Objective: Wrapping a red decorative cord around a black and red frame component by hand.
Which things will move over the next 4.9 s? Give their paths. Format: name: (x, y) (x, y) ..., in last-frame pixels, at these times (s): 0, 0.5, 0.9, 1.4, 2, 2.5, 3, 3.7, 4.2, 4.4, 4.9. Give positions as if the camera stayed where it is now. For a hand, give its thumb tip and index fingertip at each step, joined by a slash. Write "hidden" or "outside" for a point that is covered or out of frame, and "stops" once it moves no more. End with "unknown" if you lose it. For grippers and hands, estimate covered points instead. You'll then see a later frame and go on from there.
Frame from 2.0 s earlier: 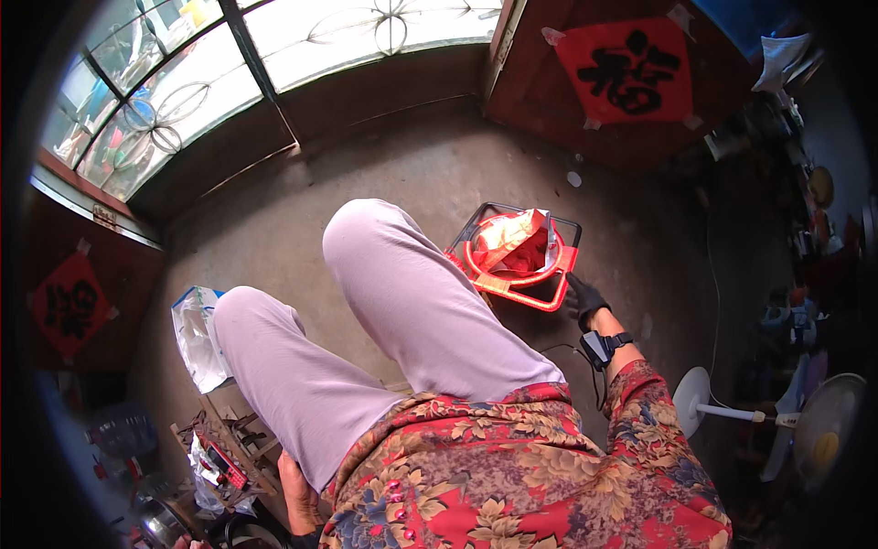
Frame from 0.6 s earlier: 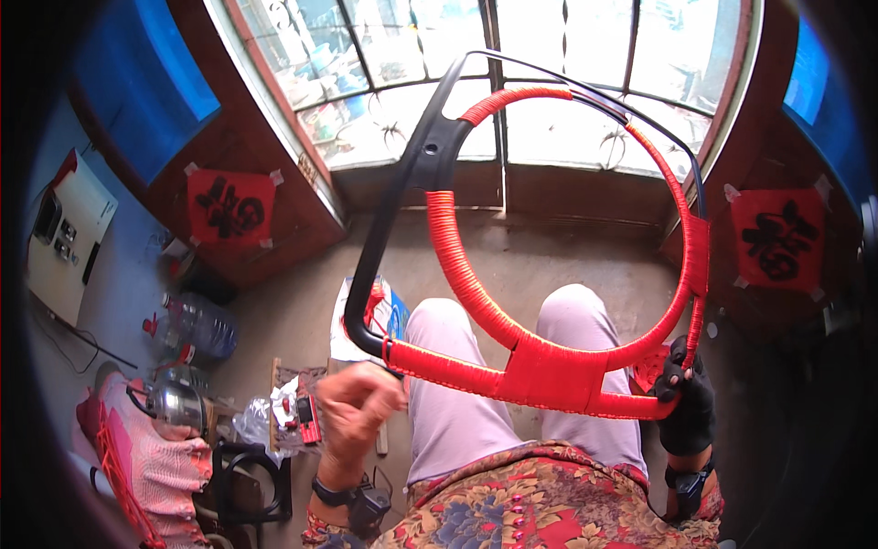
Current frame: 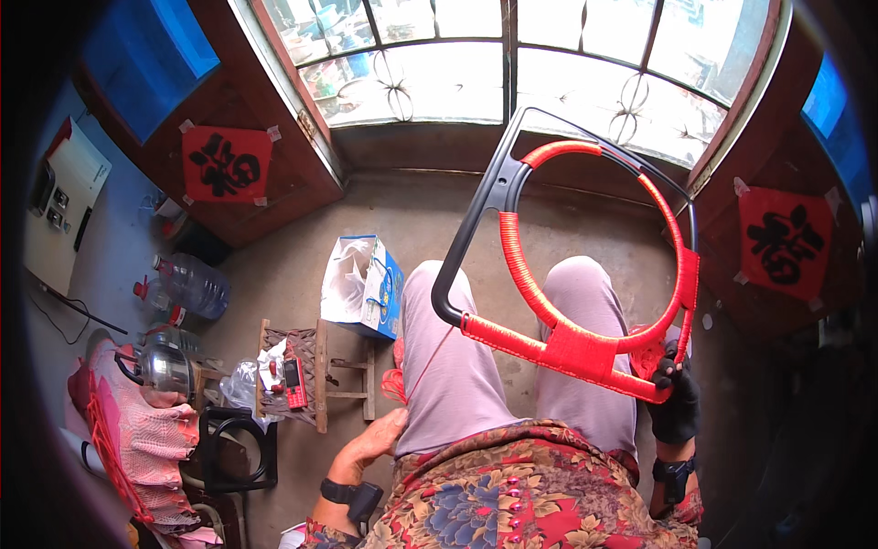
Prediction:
black frame partly wrapped in red cord: (569, 261) (550, 266) (573, 276) (539, 273) (438, 291) (331, 274) (437, 333) (431, 338) (417, 348) stops
bundle of red cord: (394, 382) (394, 382) (372, 386) (330, 393) (331, 369) (158, 352) (556, 366) (588, 354) (695, 333) (646, 323) (497, 304)
left hand: (407, 415)/(411, 414) (390, 401)/(397, 408) (400, 372)/(422, 378) (290, 381)/(326, 362) (284, 346)/(316, 347) (109, 266)/(137, 298) (555, 350)/(557, 345) (507, 331)/(502, 299) (478, 354)/(473, 328) (491, 359)/(477, 327) (483, 352)/(475, 334)
right hand: (680, 370)/(673, 351) (666, 373)/(655, 351) (679, 379)/(671, 361) (651, 368)/(640, 345) (567, 363)/(546, 355) (550, 386)/(533, 379) (598, 353)/(574, 342) (620, 338)/(597, 331) (685, 356)/(705, 323) (679, 307)/(654, 288) (522, 337)/(519, 319)

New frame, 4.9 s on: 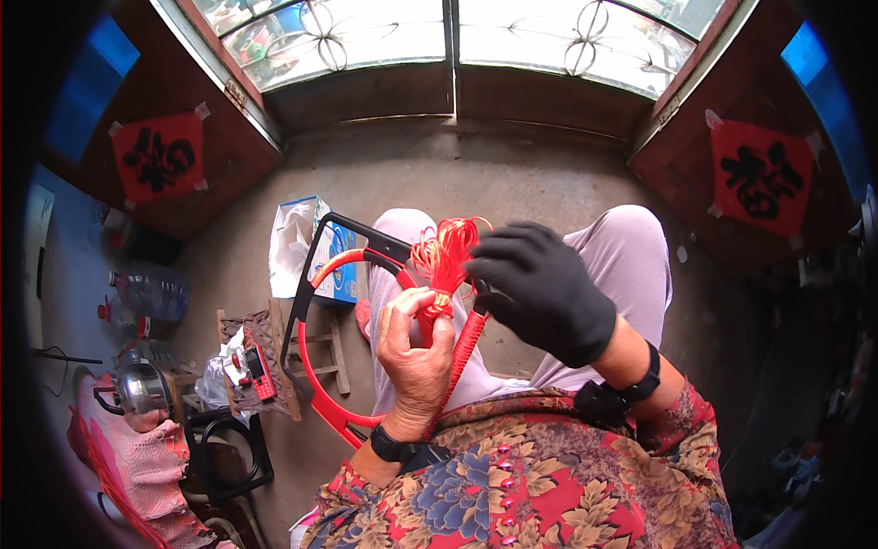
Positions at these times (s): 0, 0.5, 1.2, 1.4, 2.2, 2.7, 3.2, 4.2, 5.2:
black frame partly wrapped in red cord: (368, 323) (370, 319) (367, 311) (359, 310) (351, 310) (352, 310) (350, 311) (347, 304) (343, 315)
bundle of red cord: (447, 261) (432, 285) (711, 310) (702, 325) (525, 327) (506, 312) (534, 341) (479, 269) (657, 298)
left hand: (442, 315)/(429, 296) (478, 331)/(462, 315) (453, 310)/(440, 292) (466, 313)/(456, 286) (471, 320)/(459, 302) (470, 320)/(460, 302) (419, 308)/(417, 276) (450, 325)/(412, 303) (441, 315)/(422, 283)
right hand: (483, 295)/(477, 276) (466, 318)/(456, 293) (719, 307)/(710, 285) (715, 310)/(705, 289) (500, 323)/(503, 325) (480, 306)/(483, 307) (531, 344)/(518, 319) (488, 265)/(491, 234) (674, 275)/(658, 267)

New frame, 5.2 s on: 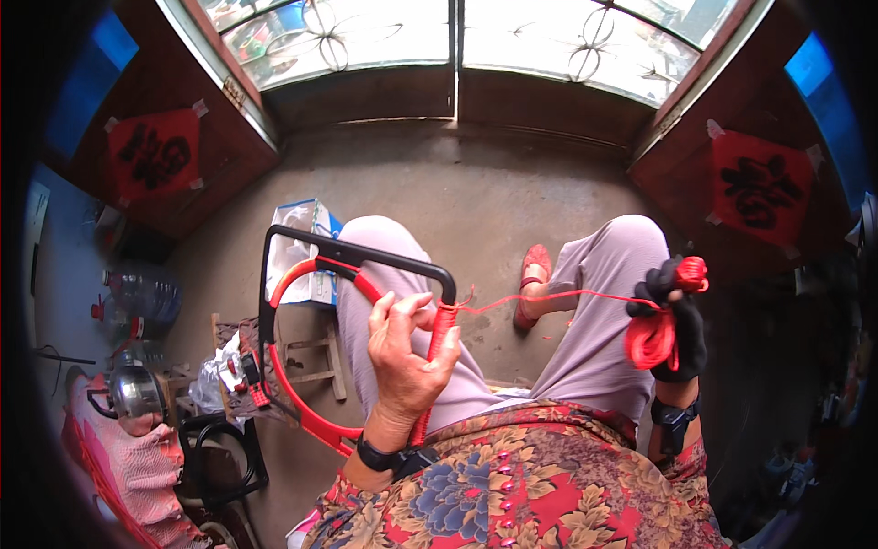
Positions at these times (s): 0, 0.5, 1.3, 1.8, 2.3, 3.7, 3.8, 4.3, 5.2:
black frame partly wrapped in red cord: (346, 329) (344, 333) (348, 330) (361, 308) (322, 228) (489, 292) (487, 290) (495, 280) (508, 276)
bundle of red cord: (664, 316) (520, 342) (548, 315) (673, 314) (664, 337) (642, 344) (636, 358) (599, 342) (416, 309)
left hand: (446, 330)/(428, 298) (455, 338)/(434, 304) (467, 340)/(454, 316) (395, 325)/(373, 291) (381, 322)/(264, 277) (478, 342)/(475, 327) (472, 330)/(468, 318) (506, 341)/(503, 315) (374, 309)/(390, 278)
right hand: (682, 293)/(665, 284) (496, 355)/(486, 340) (548, 282)/(539, 282) (697, 281)/(672, 269) (678, 315)/(652, 301) (639, 339)/(624, 321) (619, 360)/(613, 333) (596, 321)/(583, 306) (572, 292)/(555, 272)

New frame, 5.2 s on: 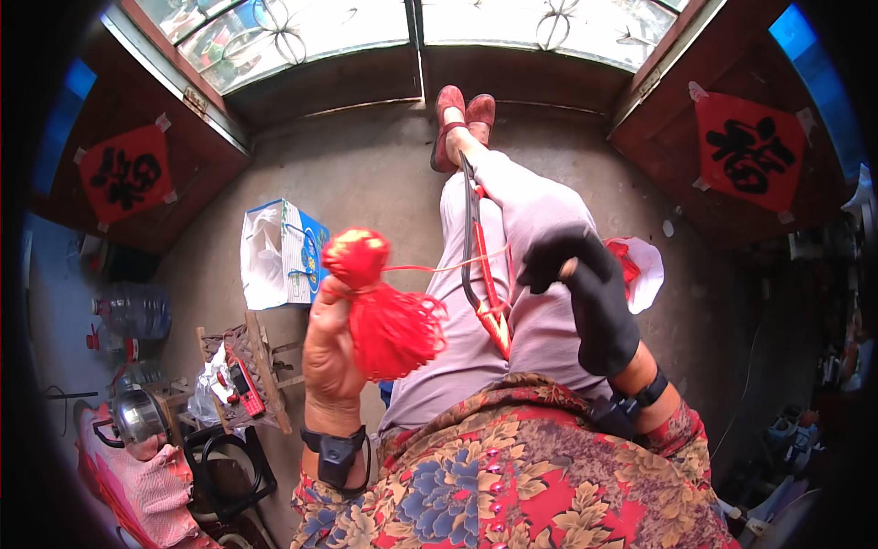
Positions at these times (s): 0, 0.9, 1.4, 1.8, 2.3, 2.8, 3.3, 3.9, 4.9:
bundle of red cord: (381, 305) (506, 274) (638, 352) (510, 316) (501, 322) (613, 239) (452, 280) (179, 408) (429, 321)
left hand: (337, 309)/(351, 274) (450, 282)/(443, 276) (413, 304)/(443, 335) (427, 369)/(437, 366) (434, 397)/(441, 401) (394, 334)/(427, 294) (431, 288)/(435, 267) (131, 390)/(145, 326) (454, 319)/(431, 290)
right hand: (547, 273)/(528, 252) (521, 288)/(519, 251) (655, 330)/(600, 325) (493, 312)/(480, 284) (481, 322)/(475, 307) (620, 241)/(608, 209) (489, 305)/(486, 249) (438, 337)/(414, 257) (593, 347)/(578, 379)

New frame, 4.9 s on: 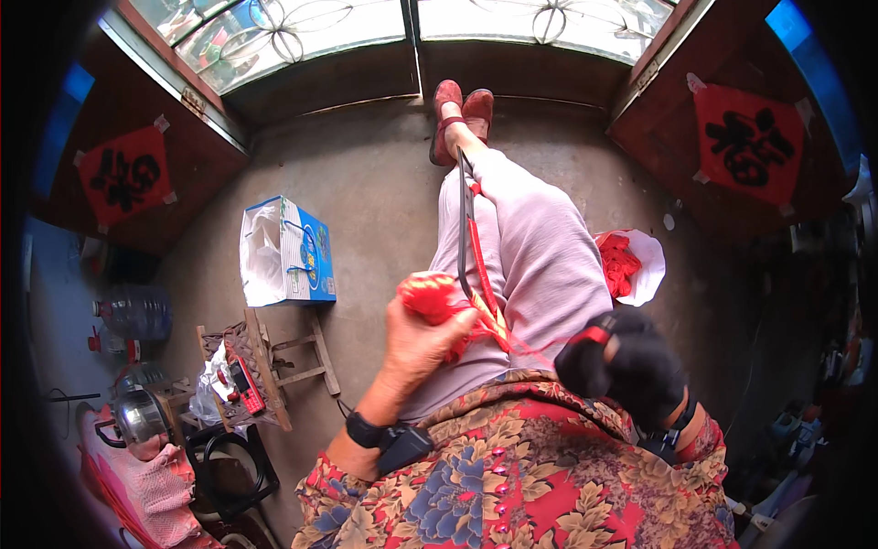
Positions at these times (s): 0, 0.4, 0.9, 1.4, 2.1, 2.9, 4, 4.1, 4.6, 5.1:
bundle of red cord: (436, 309) (399, 267) (444, 269) (556, 237) (566, 311) (553, 263) (326, 335) (405, 316) (429, 298) (491, 266)
left hand: (462, 307)/(440, 277) (395, 286)/(385, 257) (435, 288)/(434, 263) (436, 277)/(411, 227) (369, 347)/(420, 330) (418, 305)/(441, 254) (312, 324)/(323, 296) (411, 322)/(403, 291) (454, 296)/(432, 268) (471, 289)/(462, 242)
right hand: (606, 340)/(589, 374) (536, 260)/(534, 226) (483, 296)/(476, 254) (584, 227)/(559, 211) (544, 312)/(543, 280) (547, 266)/(548, 231) (537, 403)/(519, 393) (553, 405)/(532, 400) (590, 323)/(580, 301) (501, 284)/(497, 250)

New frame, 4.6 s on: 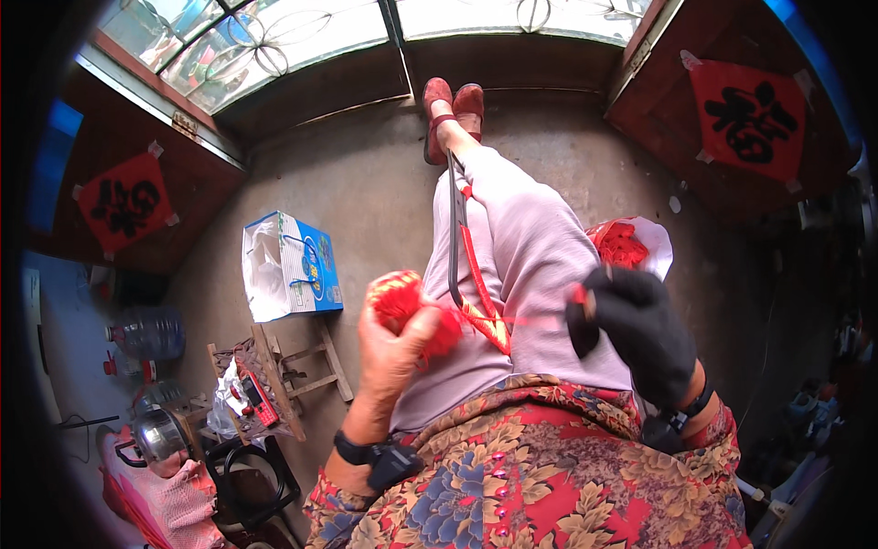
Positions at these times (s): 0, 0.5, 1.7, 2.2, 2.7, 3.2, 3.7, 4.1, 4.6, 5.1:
bundle of red cord: (414, 316) (474, 275) (587, 268) (488, 278) (318, 306) (277, 352) (177, 477) (423, 324) (381, 283) (487, 266)
left hand: (438, 311)/(415, 285) (456, 300)/(442, 255) (413, 403)/(420, 415) (460, 301)/(465, 274) (241, 304)/(277, 268) (215, 332)/(248, 305) (141, 467)/(138, 432) (459, 332)/(436, 304) (402, 306)/(373, 273) (460, 303)/(443, 252)
right hand: (573, 329)/(561, 307) (485, 292)/(478, 258) (580, 232)/(557, 234) (500, 293)/(499, 254) (471, 294)/(481, 189) (560, 392)/(537, 386) (445, 367)/(432, 361) (549, 370)/(514, 392) (552, 254)/(552, 221) (515, 259)/(503, 227)

